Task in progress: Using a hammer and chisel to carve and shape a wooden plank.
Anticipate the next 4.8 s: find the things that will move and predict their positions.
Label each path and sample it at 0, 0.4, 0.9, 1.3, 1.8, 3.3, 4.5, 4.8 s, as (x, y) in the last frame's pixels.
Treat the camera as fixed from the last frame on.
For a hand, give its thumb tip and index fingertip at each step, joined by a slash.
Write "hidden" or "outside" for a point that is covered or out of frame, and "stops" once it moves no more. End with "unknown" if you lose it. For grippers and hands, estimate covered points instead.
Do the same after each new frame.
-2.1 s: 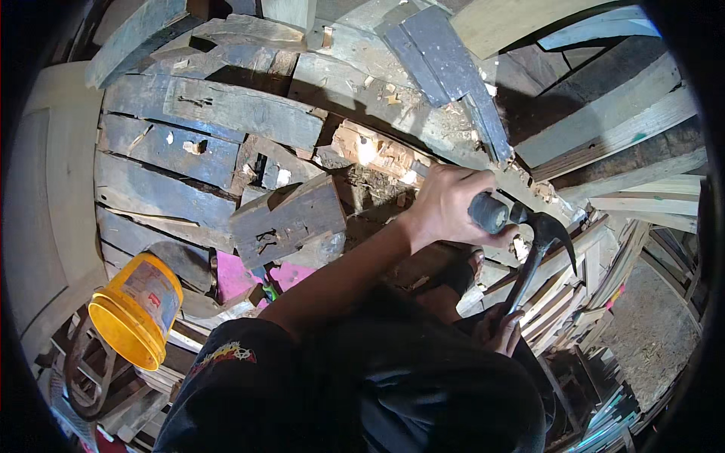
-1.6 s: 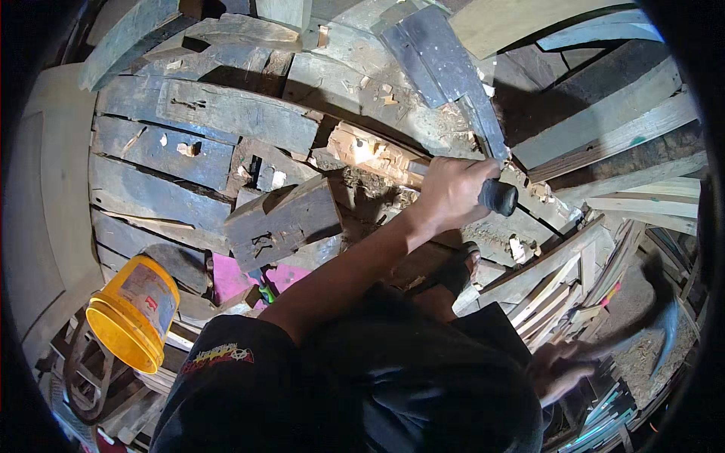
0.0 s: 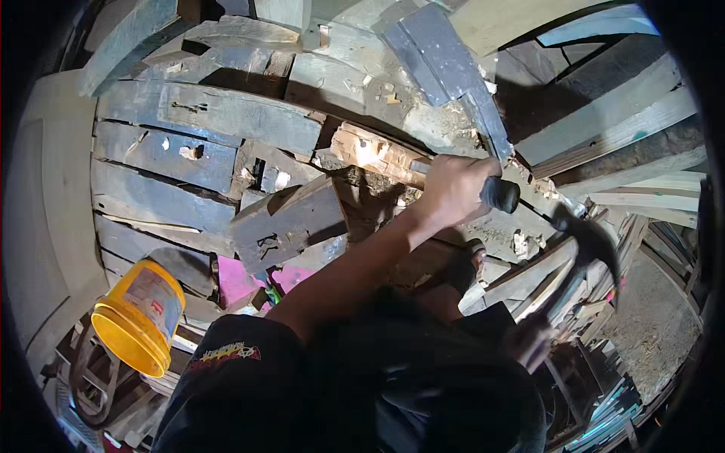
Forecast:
claw hammer: (580, 266) (542, 260) (622, 326) (538, 258) (510, 246) (509, 192) (530, 190) (526, 199)
black-handled chisel: (476, 187) (474, 185) (474, 185) (476, 190) (446, 182) (336, 194) (312, 186) (258, 206)
left hand: (490, 197)/(494, 175) (487, 194)/(493, 176) (487, 192)/(495, 174) (486, 193)/(493, 182) (492, 199)/(492, 183) (362, 221)/(358, 209) (332, 196)/(327, 171) (275, 205)/(270, 192)
right hand: (550, 331)/(540, 324) (545, 327)/(530, 316) (567, 356)/(548, 334) (518, 316)/(503, 315) (501, 306)/(484, 310) (520, 205)/(532, 200) (539, 221)/(543, 215) (548, 200)/(548, 192)

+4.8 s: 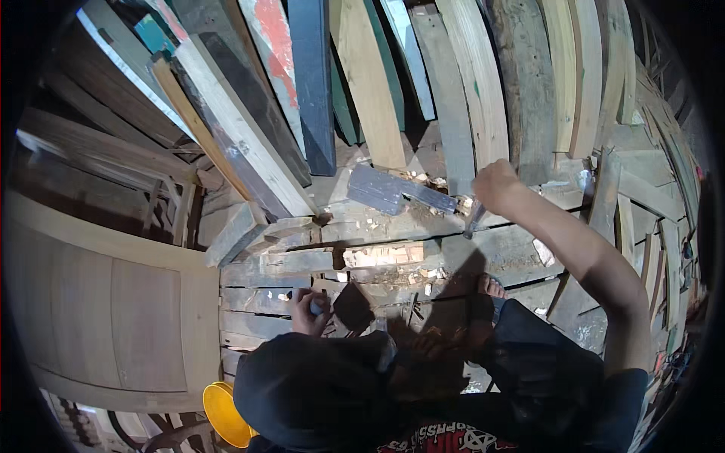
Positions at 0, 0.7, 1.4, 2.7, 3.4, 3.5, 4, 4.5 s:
claw hammer: (476, 215) (470, 220) (479, 225) (503, 267) stops
black-handled chisel: (318, 306) (304, 273) (288, 232) (326, 215) (361, 179) (367, 177) (381, 183) (380, 187)
left hand: (328, 304)/(324, 298) (285, 348)/(280, 345) (303, 236)/(294, 225) (338, 223)/(330, 206) (384, 170)/(375, 174) (388, 169)/(380, 179) (402, 177)/(393, 185) (399, 180)/(391, 187)
right hand: (488, 200)/(489, 196) (483, 210)/(485, 212) (498, 204)/(498, 201) (515, 292)/(520, 292) (510, 297)/(518, 304) stops

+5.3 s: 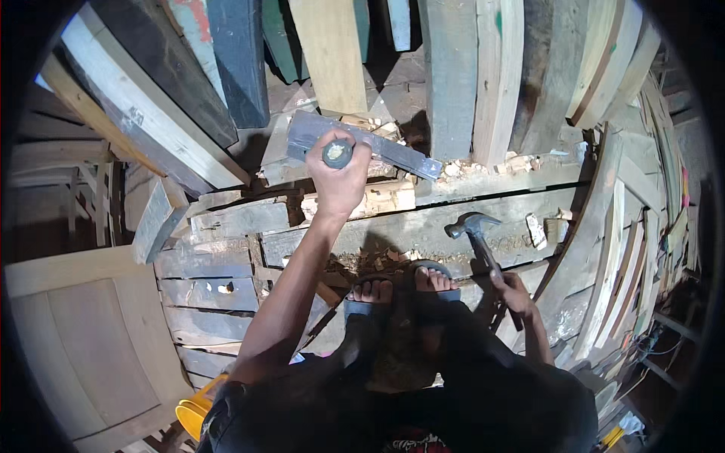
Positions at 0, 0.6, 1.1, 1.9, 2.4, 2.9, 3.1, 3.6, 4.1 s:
claw hammer: (481, 246) (505, 184) (479, 95) (501, 93) (478, 92) (505, 87) (382, 164) (374, 166) (379, 172)
black-handled chisel: (336, 154) (349, 150) (363, 149) (361, 152) (344, 156) (337, 153) (335, 163) (331, 165) hidden
left hand: (364, 141)/(356, 153) (370, 139)/(362, 147) (385, 142)/(375, 150) (385, 145)/(375, 150) (368, 146)/(361, 151) (363, 143)/(357, 149) (368, 145)/(361, 141) (362, 146)/(358, 147) (360, 147)/(354, 151)
right hand: (492, 272)/(492, 290) (524, 243)/(516, 271) (534, 180)/(519, 224) (534, 185)/(513, 217) (522, 185)/(496, 229) (536, 161)/(507, 218) (442, 201)/(455, 235) (440, 200)/(446, 230) (444, 209)/(453, 244)

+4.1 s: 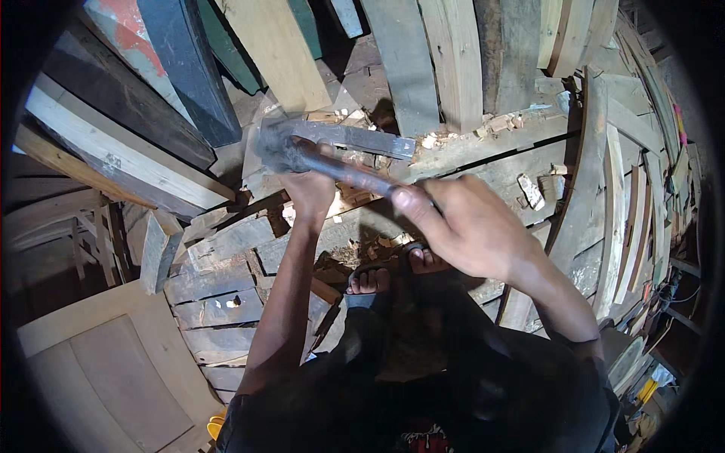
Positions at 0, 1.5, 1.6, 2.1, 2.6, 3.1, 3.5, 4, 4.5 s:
claw hammer: (326, 165) (403, 214) (402, 213) (404, 209) (409, 206) (412, 207) (413, 208) (411, 204) (410, 202)
black-handled chisel: hidden (318, 141) (318, 136) (315, 132) (285, 171) (280, 164) (281, 153) (336, 205) (326, 218)
left hand: (323, 142)/(318, 147) (322, 109)/(322, 111) (321, 106)/(320, 109) (324, 102)/(323, 108) (306, 146)/(299, 164) (299, 143)/(297, 158) (284, 119)/(279, 130) (347, 204)/(345, 190) (332, 215)/(331, 205)
right hand: (396, 189)/(425, 223) (429, 245)/(439, 247) (429, 246)/(439, 245) (432, 239)/(440, 242) (434, 238)/(439, 242) (435, 242)/(444, 246) (435, 243)/(443, 247) (435, 239)/(443, 245) (438, 237)/(443, 245)

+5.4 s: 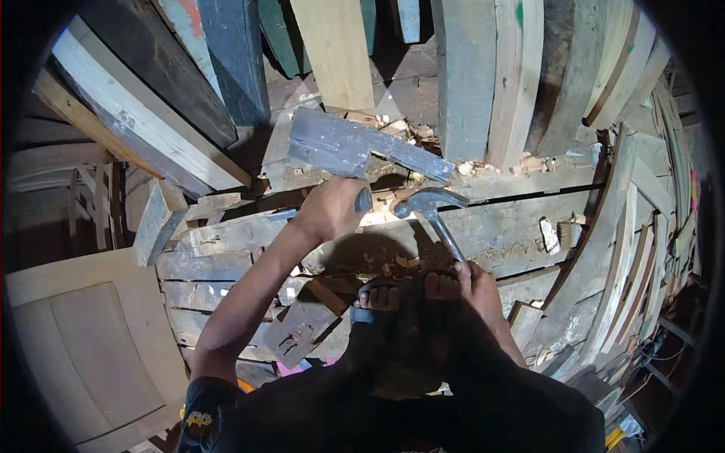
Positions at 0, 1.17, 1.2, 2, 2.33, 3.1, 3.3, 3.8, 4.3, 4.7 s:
claw hammer: (438, 225) (441, 226) (441, 226) (442, 227) (444, 227) (463, 185) (610, 125) (637, 132) (606, 129) (525, 187)
black-handled chisel: (349, 204) (300, 181) (304, 184) (330, 202) (329, 175) (381, 186) (391, 182) (408, 188) (417, 184) (422, 187)
left hand: (361, 212)/(364, 198) (340, 167)/(319, 182) (345, 171)/(323, 186) (371, 191)/(355, 202) (363, 158)/(351, 179) (406, 177)/(400, 177) (411, 179)/(402, 180) (422, 187)/(413, 179) (425, 189)/(415, 181) (433, 191)/(422, 179)
right hand: (459, 264)/(461, 271) (462, 265)/(461, 272) (462, 265)/(461, 272) (463, 265)/(461, 270) (466, 267)/(464, 276) (506, 245)/(520, 256) (602, 235)/(580, 232) (616, 238)/(588, 243) (614, 238)/(595, 241) (542, 249)/(544, 255)

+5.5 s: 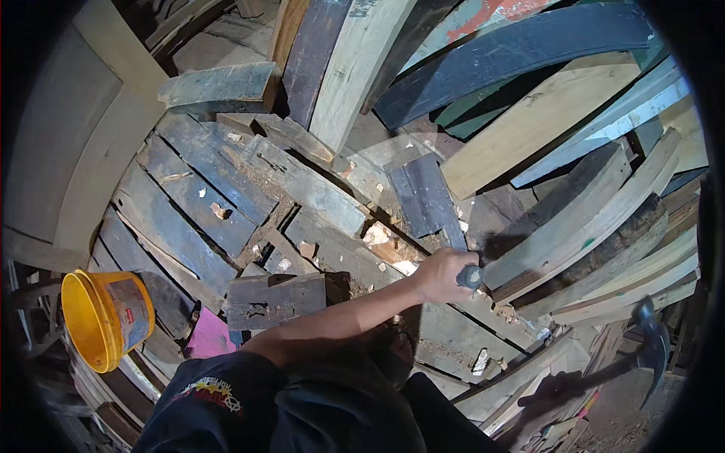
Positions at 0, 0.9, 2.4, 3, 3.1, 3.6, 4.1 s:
claw hammer: (623, 366) (505, 322) (430, 297) (423, 308) (422, 309) (423, 312) (432, 305)
black-handled chisel: (467, 276) (463, 277) (463, 277) (436, 289) (432, 291) (410, 300) (389, 298)
left hand: (472, 283)/(471, 273) (470, 281)/(470, 273) (475, 282)/(454, 282) (446, 337)/(431, 330) (441, 345)/(427, 337) (414, 347)/(409, 345) (377, 346)/(384, 345)
right hand: (575, 383)/(554, 377) (493, 363)/(486, 372) (430, 335)/(422, 346) (417, 346)/(409, 354) (415, 346)/(408, 353) (416, 344)/(407, 351) (423, 334)/(409, 346)

